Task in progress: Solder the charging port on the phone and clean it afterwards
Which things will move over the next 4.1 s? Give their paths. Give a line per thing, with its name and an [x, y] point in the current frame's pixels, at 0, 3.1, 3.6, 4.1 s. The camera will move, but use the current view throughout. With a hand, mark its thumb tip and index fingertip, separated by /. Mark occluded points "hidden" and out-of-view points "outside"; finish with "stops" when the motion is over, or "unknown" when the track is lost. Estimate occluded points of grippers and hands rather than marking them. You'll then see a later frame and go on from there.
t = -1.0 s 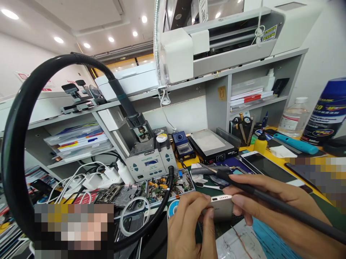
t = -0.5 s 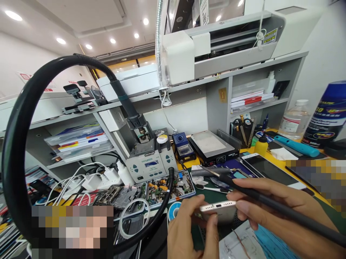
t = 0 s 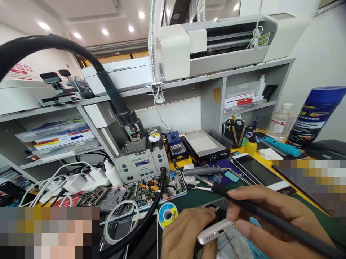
silver smartphone: [216, 230] [211, 216] [212, 215] [216, 222]
black soldering iron: [265, 216] [255, 203] [255, 202] [259, 204]
right hand: [235, 217]/[229, 196] [231, 205]/[224, 182] [230, 205]/[224, 181] [231, 209]/[225, 183]

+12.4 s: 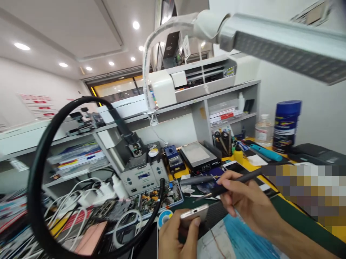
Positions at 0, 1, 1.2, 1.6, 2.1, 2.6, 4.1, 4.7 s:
silver smartphone: hidden [196, 218] [196, 218] [197, 218] [197, 218] [197, 217] [186, 212] [187, 210]
black soldering iron: [232, 184] [230, 193] [230, 192] [230, 192] [230, 192] [230, 191] [229, 177] [228, 178]
right hand: [221, 178]/[220, 187] [222, 185]/[223, 196] [222, 185]/[225, 197] [221, 185]/[223, 197] [220, 186]/[224, 198] [222, 184]/[223, 196] [216, 171]/[219, 179] [217, 172]/[220, 179]

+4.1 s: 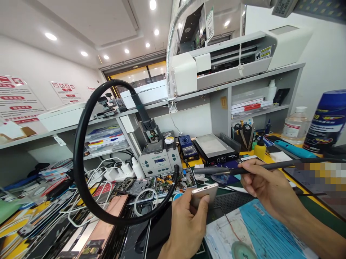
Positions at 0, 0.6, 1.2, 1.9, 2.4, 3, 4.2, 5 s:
silver smartphone: [205, 196] [206, 195] [206, 195] [212, 199] [213, 202] [214, 202] [213, 203] [212, 201]
black soldering iron: [257, 168] [256, 169] [255, 169] [270, 202] [270, 204] [268, 201] [266, 205] [261, 203]
pale green solder wire spool: [243, 251] [243, 251] [243, 251] [243, 251] outside outside [181, 194] [182, 191]
left hand: [206, 195]/[205, 206] [206, 195]/[206, 205] [207, 196]/[208, 204] [210, 196]/[211, 205] outside/[238, 247] outside/[226, 255] [194, 184]/[198, 192] [197, 184]/[197, 190]
right hand: [242, 161]/[244, 169] [243, 162]/[245, 169] [242, 162]/[242, 170] [221, 192]/[215, 182] [219, 188]/[215, 185] [220, 187]/[215, 184] [221, 189]/[214, 190] [218, 188]/[214, 189]

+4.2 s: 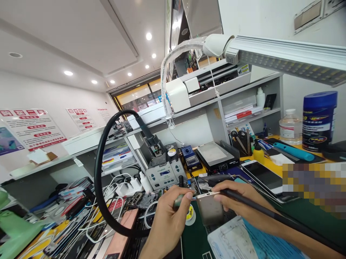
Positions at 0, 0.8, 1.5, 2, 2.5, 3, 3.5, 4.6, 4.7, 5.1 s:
silver smartphone: [210, 208] [208, 206] [209, 205] [209, 205] [208, 204] [205, 202] stops
black soldering iron: [254, 206] [250, 204] [250, 205] [250, 204] [253, 204] [248, 186] [245, 188] [242, 200] [243, 199] [240, 203]
left hand: [191, 191]/[196, 198] [195, 191]/[196, 197] [196, 195]/[198, 197] [196, 196]/[200, 199] [195, 198]/[201, 199] [195, 192]/[199, 195] stops
right hand: [214, 194]/[212, 196] [213, 194]/[211, 196] [215, 195]/[212, 195] [214, 193]/[212, 195] [218, 190]/[214, 187] [231, 184]/[229, 183] [228, 186]/[227, 186] [231, 199]/[225, 199] [232, 199]/[226, 199] [232, 202]/[224, 204]

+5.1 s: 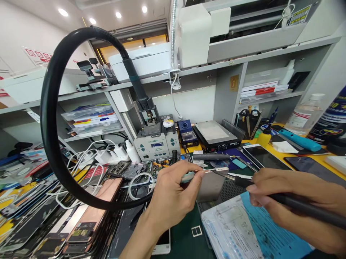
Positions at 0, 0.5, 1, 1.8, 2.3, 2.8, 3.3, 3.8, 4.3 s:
black soldering iron: [276, 197] [276, 198] [267, 195] [269, 195] [272, 198] [274, 203] stops

